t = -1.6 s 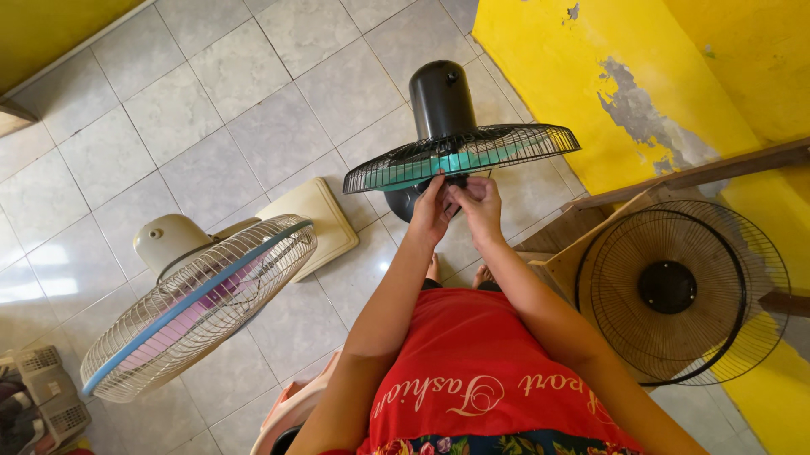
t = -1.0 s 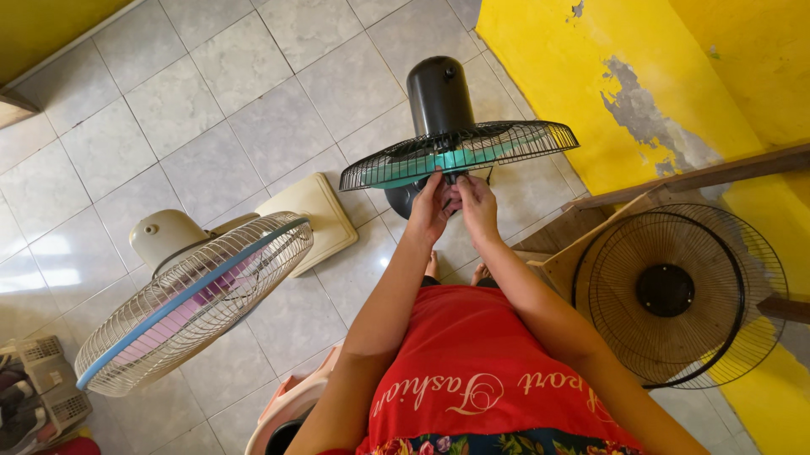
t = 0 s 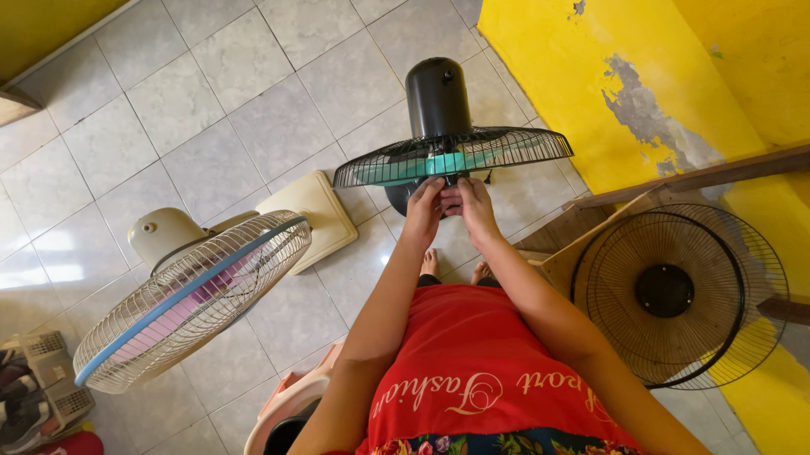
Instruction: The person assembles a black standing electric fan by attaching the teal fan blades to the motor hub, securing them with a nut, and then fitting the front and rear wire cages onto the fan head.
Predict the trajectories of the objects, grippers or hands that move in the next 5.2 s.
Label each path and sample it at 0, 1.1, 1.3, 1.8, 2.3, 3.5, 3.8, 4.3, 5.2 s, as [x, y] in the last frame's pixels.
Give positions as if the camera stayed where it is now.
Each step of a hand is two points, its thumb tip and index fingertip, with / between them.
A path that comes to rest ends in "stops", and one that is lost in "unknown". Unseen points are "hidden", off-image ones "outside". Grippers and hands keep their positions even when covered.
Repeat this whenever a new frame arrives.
right hand: [463, 180]/[458, 181] [459, 185]/[463, 179] [453, 189]/[459, 183] [454, 191]/[456, 185] [455, 185]/[461, 180] [464, 182]/[470, 175] [463, 184]/[461, 179] [469, 178]/[465, 177] [458, 183]/[477, 176]

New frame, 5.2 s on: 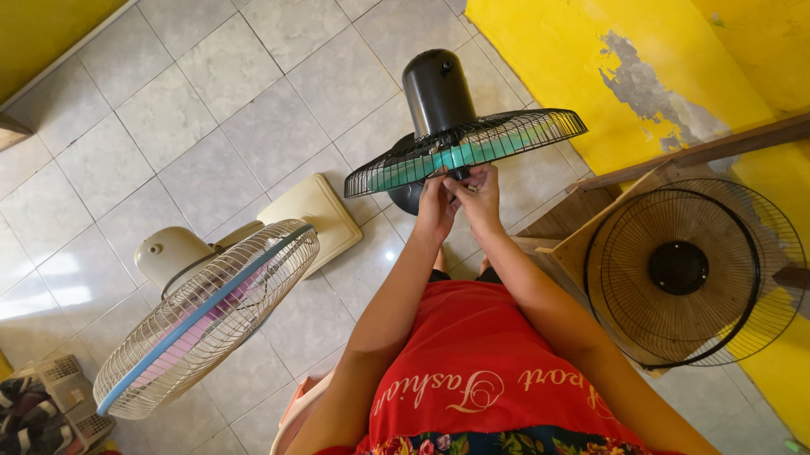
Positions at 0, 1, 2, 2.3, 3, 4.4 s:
right hand: [453, 179]/[471, 171] [456, 182]/[467, 172] [459, 180]/[468, 169] [455, 182]/[467, 173] [480, 168]/[475, 167] [479, 165]/[475, 163]

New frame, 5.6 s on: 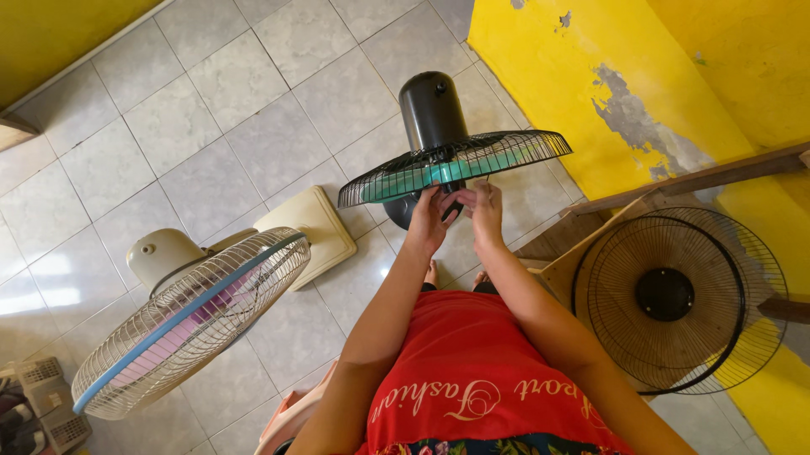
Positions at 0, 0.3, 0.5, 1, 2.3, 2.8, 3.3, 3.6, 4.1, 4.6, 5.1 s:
left hand: [434, 185]/[444, 185] [433, 185]/[443, 186] [432, 185]/[443, 185] [431, 185]/[438, 190] [436, 188]/[441, 190] [437, 192]/[442, 190] [438, 187]/[444, 190] [439, 193]/[444, 189] [440, 190]/[445, 191] [444, 194]/[451, 190] [606, 260]/[615, 264]
right hand: [482, 182]/[478, 183] [479, 180]/[475, 182] [463, 185]/[455, 189] [459, 186]/[453, 187] [452, 190]/[456, 190] [462, 191]/[450, 195] [450, 191]/[455, 192] [460, 193]/[454, 193] [455, 192]/[458, 194] [461, 203]/[471, 193] [621, 268]/[616, 259]

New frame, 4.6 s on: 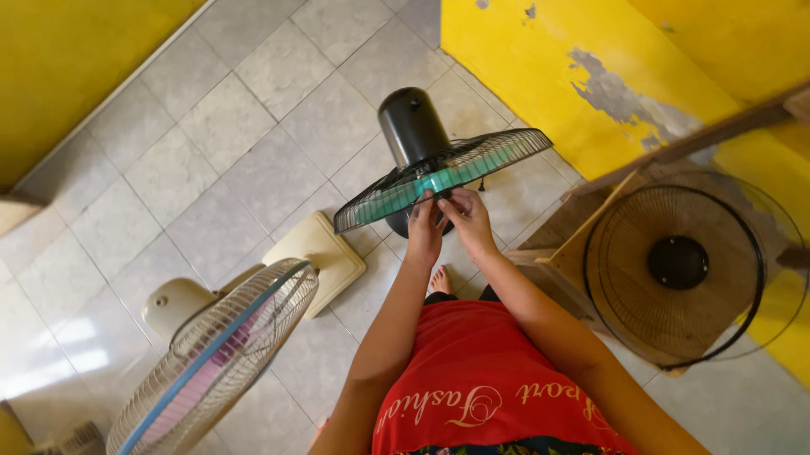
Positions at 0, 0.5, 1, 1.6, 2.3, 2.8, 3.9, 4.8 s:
black plastic rim ring: [673, 277] [673, 277] [673, 277] [677, 253] [683, 265] [699, 233] [447, 238] [438, 193]
left hand: [426, 197]/[433, 192] [594, 233]/[605, 236] [623, 275]/[621, 276] [610, 278]/[598, 278] [616, 285]/[602, 280] [611, 282]/[600, 270] [412, 283]/[407, 276] [364, 224]/[357, 216]
right hand: [443, 203]/[452, 192] [611, 239]/[605, 231] [703, 326]/[699, 319] [718, 338]/[733, 349] [754, 342]/[751, 342] [747, 336]/[756, 338] [531, 238]/[532, 232] [476, 178]/[470, 177]

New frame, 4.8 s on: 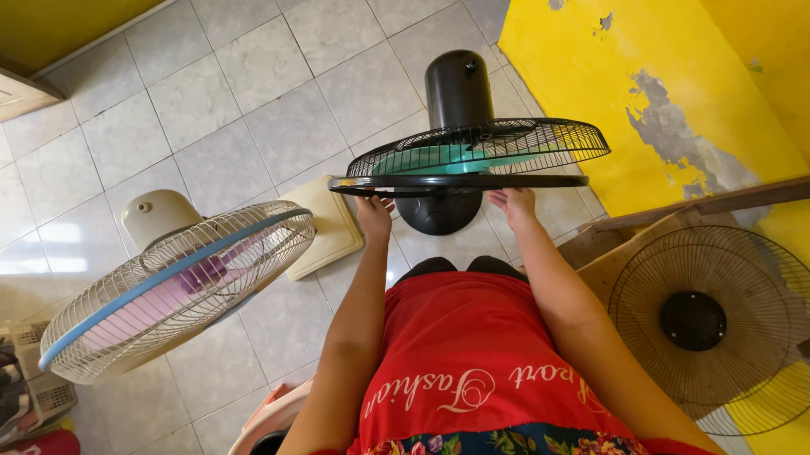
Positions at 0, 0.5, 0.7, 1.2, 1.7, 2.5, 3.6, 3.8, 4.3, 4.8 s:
black plastic rim ring: [458, 183] [464, 181] [466, 182] [459, 188] [460, 180] [466, 177] [466, 172] [463, 170] [469, 168] [460, 167]
left hand: [375, 195]/[370, 185] [376, 189]/[372, 180] [374, 190]/[373, 184] [372, 197]/[367, 190] [369, 189]/[364, 180] [370, 177]/[368, 169] [359, 177]/[349, 162] [357, 170]/[342, 147] [379, 163]/[365, 143] [382, 166]/[367, 144]
right hand: [502, 176]/[496, 174] [505, 167]/[500, 166] [503, 167]/[501, 161] [504, 168]/[499, 169] [502, 175]/[499, 173] [502, 178]/[500, 175] [565, 177]/[571, 174] [567, 175]/[573, 174] [568, 162]/[586, 147] [539, 166]/[548, 146]

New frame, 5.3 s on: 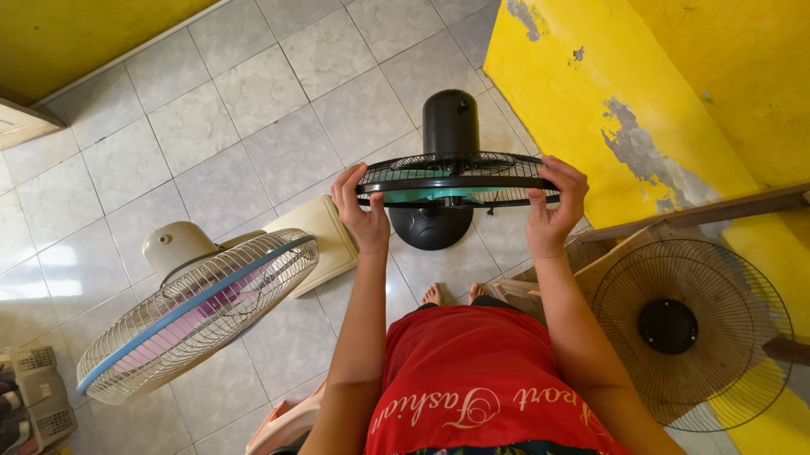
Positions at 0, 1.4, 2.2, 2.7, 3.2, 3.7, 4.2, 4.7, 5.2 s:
black wire front fan cage: [678, 330] [678, 330] [678, 330] [678, 330] [678, 330] [688, 316] [690, 320] outside [745, 330]
left hand: [381, 188]/[361, 166] [349, 203]/[342, 192] [348, 210]/[341, 204] [371, 215]/[362, 212] [534, 274]/[537, 267] [579, 310]/[575, 306] [572, 314]/[570, 306] [560, 278]/[565, 281] [530, 251]/[536, 266]
right hand: [525, 184]/[541, 170] [565, 182]/[569, 172] [492, 213]/[497, 204] [461, 233]/[463, 224] [547, 278]/[552, 266] [585, 350]/[596, 335] [583, 356]/[587, 340] [706, 369]/[700, 363] outside/[794, 414]

